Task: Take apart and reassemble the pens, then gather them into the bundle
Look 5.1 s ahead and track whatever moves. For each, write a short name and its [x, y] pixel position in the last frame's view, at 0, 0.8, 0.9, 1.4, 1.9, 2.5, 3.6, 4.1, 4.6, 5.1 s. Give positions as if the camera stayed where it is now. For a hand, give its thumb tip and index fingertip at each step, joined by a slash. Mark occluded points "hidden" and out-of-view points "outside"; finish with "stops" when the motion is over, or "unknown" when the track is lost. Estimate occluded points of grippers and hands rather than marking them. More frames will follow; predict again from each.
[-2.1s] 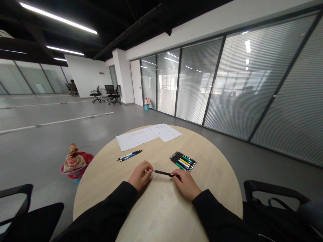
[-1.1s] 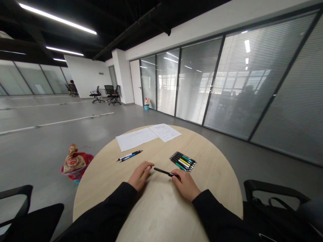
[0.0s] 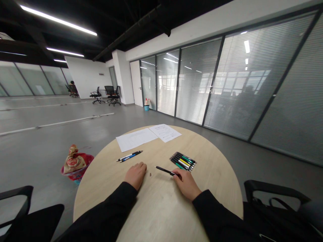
left hand: [145, 170]/[145, 173] [149, 169]/[150, 173] [149, 169]/[151, 173] [151, 170]/[153, 171] [154, 171]/[154, 167] [153, 171]/[153, 172] [153, 172]/[150, 178] [151, 165]/[146, 176] [152, 166]/[148, 177] [154, 168]/[149, 179]

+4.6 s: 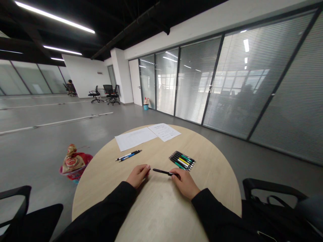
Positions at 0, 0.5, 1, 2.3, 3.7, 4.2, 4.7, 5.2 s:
black pen: [165, 173] [164, 173] [164, 174] [164, 173] [164, 174] [164, 173] [164, 174] [156, 177]
left hand: [152, 165]/[147, 176] [153, 167]/[148, 178] [154, 169]/[149, 178] [153, 168]/[151, 178] [154, 169]/[149, 179] [154, 171]/[152, 175] [154, 169]/[150, 176] [153, 165]/[150, 170]
right hand: [173, 176]/[168, 175] [173, 176]/[168, 176] [173, 177]/[168, 175] [173, 176]/[168, 175] [173, 176]/[168, 175] [173, 176]/[168, 175] [172, 177]/[167, 176] [161, 194]/[156, 191]

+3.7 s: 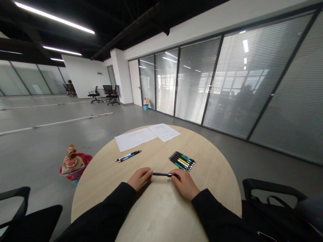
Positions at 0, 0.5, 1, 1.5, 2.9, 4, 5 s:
black pen: [164, 175] [164, 174] [163, 175] [156, 177] [157, 178] [157, 178] [157, 174]
small metal pen tip: hidden hidden hidden hidden [155, 162] [155, 162] [145, 163]
left hand: [154, 170]/[149, 180] [154, 172]/[152, 175] [153, 170]/[149, 177] [152, 166]/[150, 170] [158, 174]/[160, 177] [159, 175]/[160, 179] [155, 170]/[153, 174]
right hand: [173, 177]/[168, 175] [173, 176]/[168, 176] [172, 178]/[167, 176] [161, 195]/[156, 191] [158, 201]/[155, 195] [158, 200]/[157, 196] [166, 185]/[162, 181]

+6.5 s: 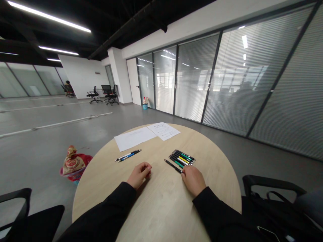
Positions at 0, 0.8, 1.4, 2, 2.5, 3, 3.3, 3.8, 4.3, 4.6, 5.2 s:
white pen with black grip: [127, 155] [127, 155] [127, 155] [127, 155] [127, 155] [127, 155] [127, 157] [126, 158] [126, 159] [123, 156] [138, 156]
left hand: [153, 167]/[151, 170] [154, 167]/[151, 171] [154, 168]/[151, 171] [150, 168]/[149, 170] [137, 163]/[137, 159] [126, 159]/[125, 156] [124, 159]/[123, 161] [124, 159]/[123, 161] [125, 160]/[124, 162] [123, 158]/[123, 156] [141, 156]/[141, 157]
right hand: [184, 173]/[184, 174] [187, 171]/[186, 172] [188, 171]/[187, 172] [180, 172]/[179, 172] [173, 180]/[172, 183] [173, 179]/[171, 182] [173, 178]/[171, 182] [173, 178]/[172, 181] [173, 178]/[172, 182] [173, 177]/[172, 182] [174, 174]/[173, 178]

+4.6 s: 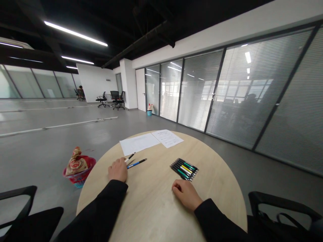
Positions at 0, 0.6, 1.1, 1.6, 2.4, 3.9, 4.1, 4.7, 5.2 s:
white pen with black grip: [126, 160] [141, 161] [162, 174] stops
left hand: [125, 163]/[126, 161] [143, 162]/[143, 163] [166, 176]/[164, 175] [157, 174]/[155, 172] [156, 176]/[151, 174] stops
right hand: [175, 187]/[173, 192] [175, 184]/[174, 188] [168, 179]/[167, 177] [170, 176]/[168, 176] [174, 176]/[171, 176] [177, 175]/[176, 174] [177, 175]/[176, 175] [178, 175]/[176, 176] [178, 175]/[177, 177]

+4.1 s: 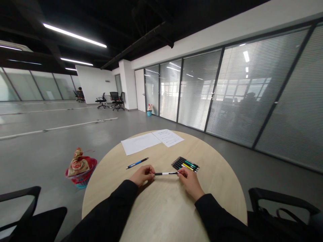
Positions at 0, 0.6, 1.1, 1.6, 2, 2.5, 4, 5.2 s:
right hand: [179, 174]/[177, 174] [179, 174]/[177, 175] [179, 174]/[178, 176] [179, 172]/[179, 177] [179, 171]/[180, 178] [179, 171]/[180, 178] [179, 171]/[181, 180] [179, 171]/[181, 181]

